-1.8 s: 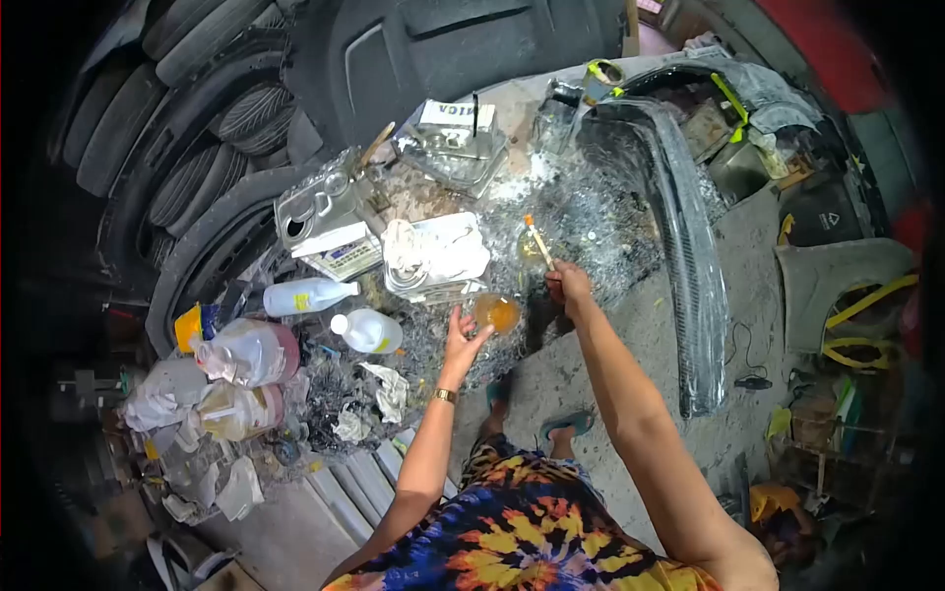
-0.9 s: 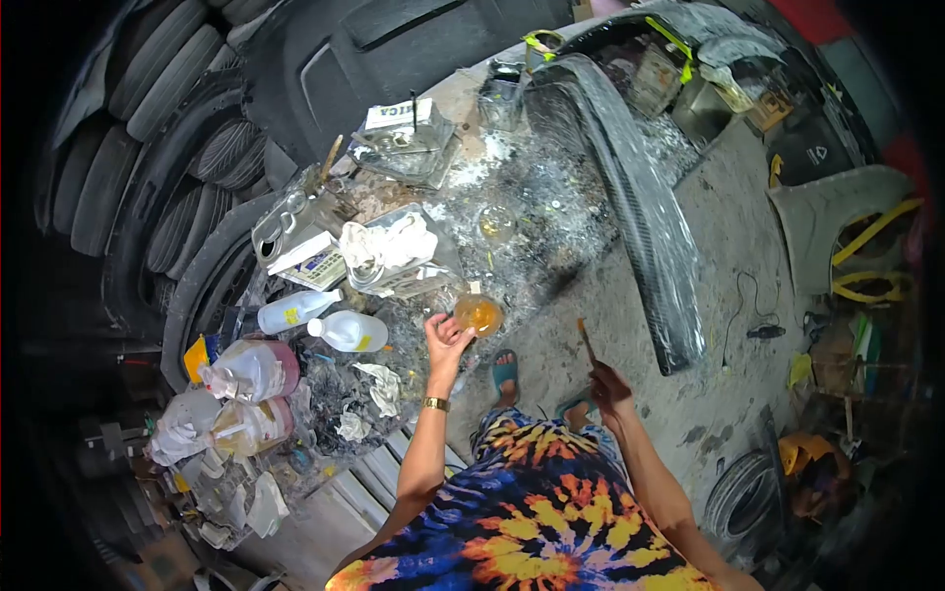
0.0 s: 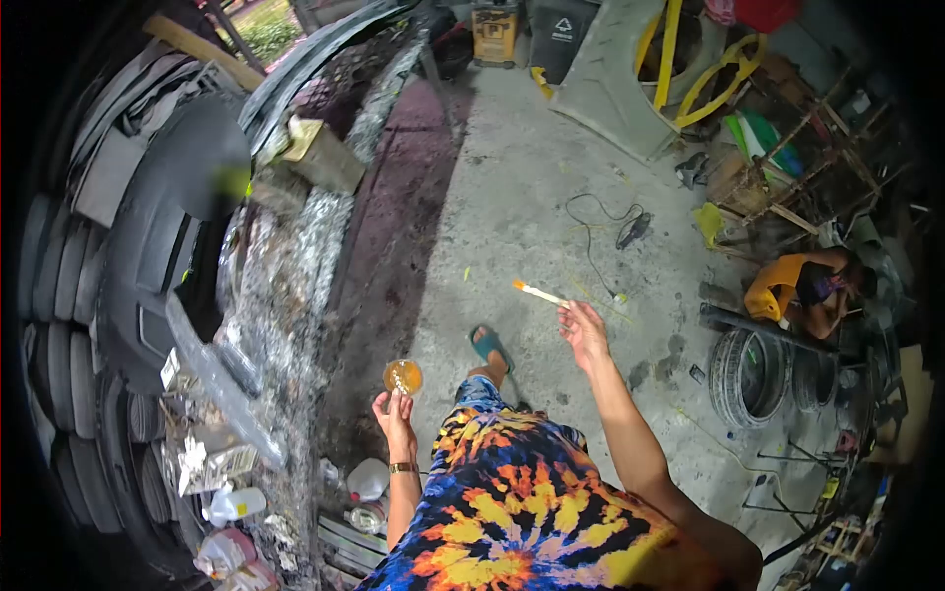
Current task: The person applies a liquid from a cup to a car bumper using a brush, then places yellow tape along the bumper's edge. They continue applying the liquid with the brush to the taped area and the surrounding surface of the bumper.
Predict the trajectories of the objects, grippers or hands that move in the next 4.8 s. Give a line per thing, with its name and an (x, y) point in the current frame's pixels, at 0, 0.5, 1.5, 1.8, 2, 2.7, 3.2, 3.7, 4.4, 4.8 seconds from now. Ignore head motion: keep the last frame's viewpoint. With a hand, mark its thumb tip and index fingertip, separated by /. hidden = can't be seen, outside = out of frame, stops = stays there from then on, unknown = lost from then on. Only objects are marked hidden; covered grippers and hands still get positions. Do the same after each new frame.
clear plastic cup of amber liquid: (402, 377) (475, 179) (458, 37) (442, 26) (434, 19) (424, 9) (421, 17) (415, 26) (391, 57) (377, 85)
small wooden brush with orange bristles: (543, 295) (562, 149) outside outside outside outside outside outside (409, 16) (409, 27)
left hand: (395, 393)/(386, 394) (464, 184)/(450, 186) (454, 37)/(446, 45) (439, 28)/(429, 35) (433, 20)/(424, 27) (424, 11)/(419, 18) (422, 20)/(417, 26) (418, 29)/(414, 35) (394, 56)/(393, 68) (384, 86)/(388, 95)
right hand: (573, 305)/(570, 303) (589, 153)/(585, 154) outside outside outside outside outside outside (411, 10)/(409, 14) (411, 22)/(409, 25)

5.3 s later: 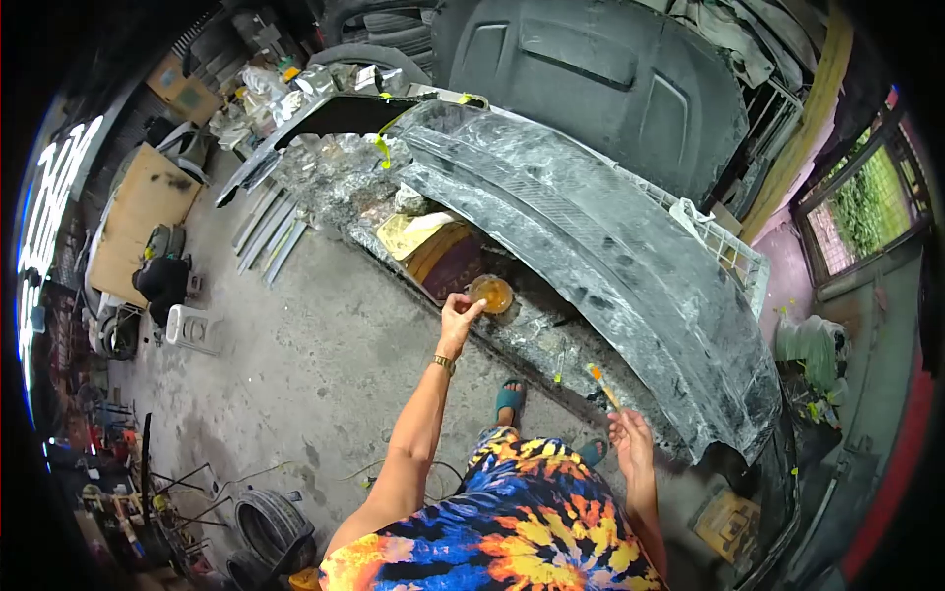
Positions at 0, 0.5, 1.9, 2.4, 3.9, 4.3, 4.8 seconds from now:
small wooden brush with orange bristles: (607, 389) (577, 368) (567, 355) (519, 313) (522, 326) stops
left hand: (483, 302)/(471, 302) (479, 294)/(468, 293) (467, 299)/(456, 297) (421, 396)/(420, 400) (549, 460)/(544, 453) (582, 503)/(581, 489) (629, 503)/(630, 479)
right hand: (626, 416)/(623, 410) (597, 393)/(594, 387) (587, 381)/(582, 377) (538, 329)/(536, 327) outside outside outside

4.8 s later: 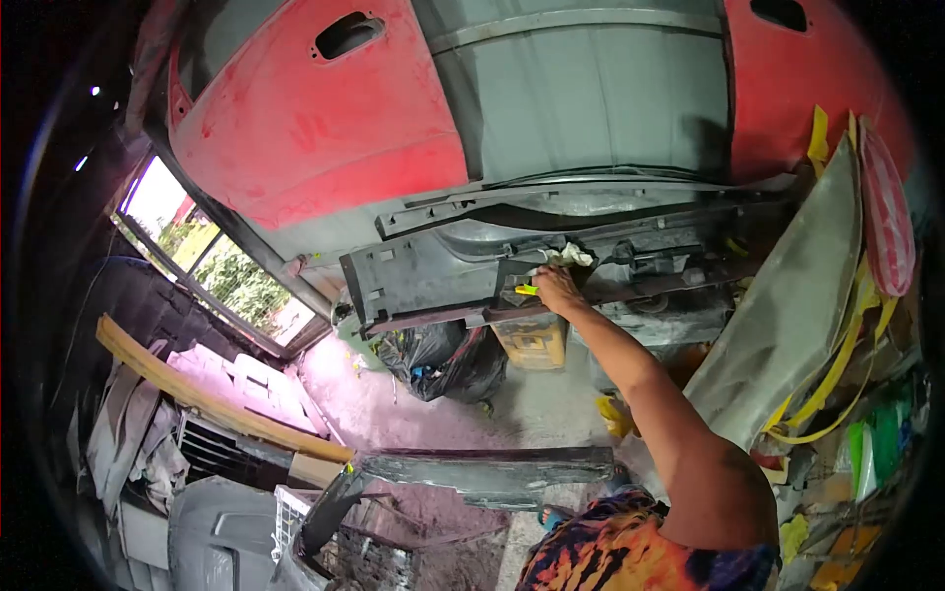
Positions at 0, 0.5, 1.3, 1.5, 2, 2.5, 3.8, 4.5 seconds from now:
roll of neon yellow tape: (529, 288) (519, 382) (529, 445) (533, 420) (545, 373) hidden hidden hidden
strip of yellow tape: hidden hidden (521, 504) (513, 478) (519, 426) (524, 414) (435, 550) (337, 569)
left hand: (477, 574)/(462, 574) (479, 503)/(457, 488) (512, 532)/(507, 533) (494, 511)/(491, 514) (497, 467)/(495, 470) (490, 458)/(488, 459) (441, 572)/(432, 576) (350, 586)/(341, 585)
right hand: (540, 291)/(537, 283) (555, 396)/(548, 386) (537, 471)/(513, 458) (536, 445)/(525, 438) (547, 391)/(540, 382) (555, 376)/(553, 370) (473, 334)/(466, 332) (331, 550)/(332, 548)

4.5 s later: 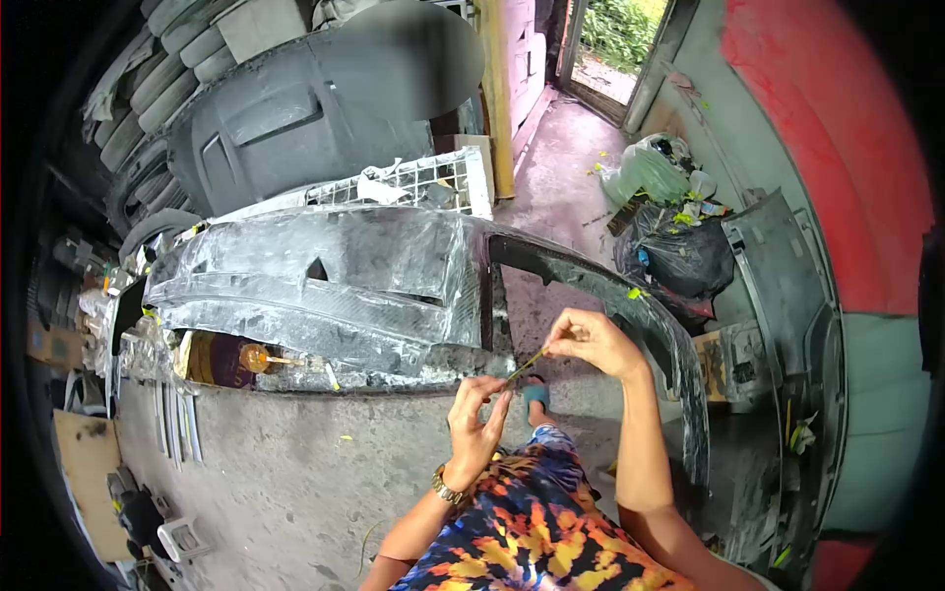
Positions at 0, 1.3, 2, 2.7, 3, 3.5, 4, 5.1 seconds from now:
strip of yellow tape: (524, 366) (503, 315) (500, 315) stops
left hand: (508, 396)/(503, 384) (520, 402)/(507, 355) (516, 404)/(504, 358) stops
right hand: (554, 345)/(555, 343) (505, 268)/(499, 270) (500, 271)/(500, 269) (496, 270)/(496, 268) (496, 270)/(496, 268) (497, 269)/(499, 267) (494, 271)/(497, 266) (492, 268)/(501, 251)

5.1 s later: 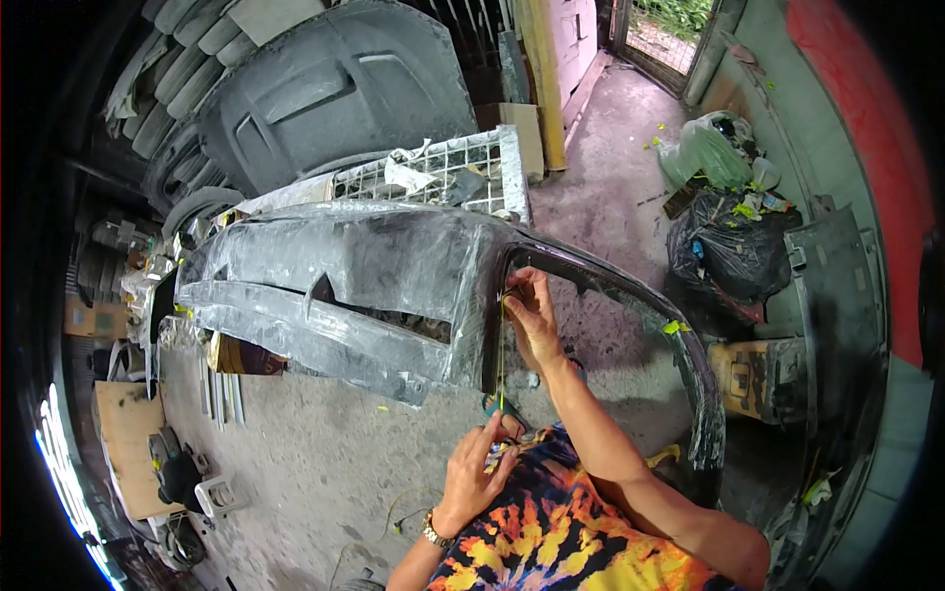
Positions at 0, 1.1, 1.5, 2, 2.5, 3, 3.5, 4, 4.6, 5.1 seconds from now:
left hand: (511, 452)/(499, 411) (506, 455)/(491, 411) (506, 455)/(489, 412) (507, 456)/(489, 413) (508, 456)/(490, 412) (509, 456)/(489, 412) (511, 457)/(490, 411) (508, 454)/(491, 412) (501, 448)/(459, 406) (499, 415)/(485, 416)
right hand: (504, 299)/(518, 277) (507, 302)/(515, 281) (508, 301)/(513, 283) (524, 326)/(524, 318) (504, 402)/(485, 367) (502, 402)/(479, 360) (499, 417)/(474, 366) (500, 412)/(477, 366) (498, 412)/(475, 359) (505, 400)/(479, 362)

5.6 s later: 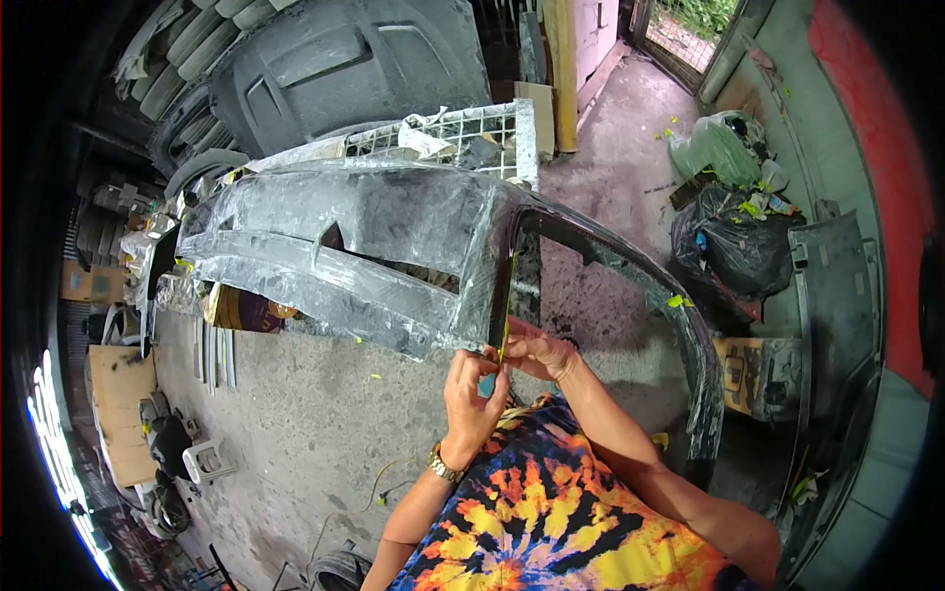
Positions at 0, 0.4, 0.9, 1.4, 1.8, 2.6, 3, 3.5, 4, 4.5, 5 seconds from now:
left hand: (504, 368)/(493, 370) (506, 366)/(490, 371) (507, 366)/(491, 374) (504, 369)/(491, 377) (501, 369)/(489, 376) (500, 373)/(488, 380) (505, 377)/(495, 382) (501, 377)/(493, 384) (499, 391)/(492, 378) (467, 380)/(472, 365) (483, 350)/(484, 352)
right hand: (510, 351)/(486, 322) (534, 274)/(529, 278) (522, 259)/(522, 270) stops

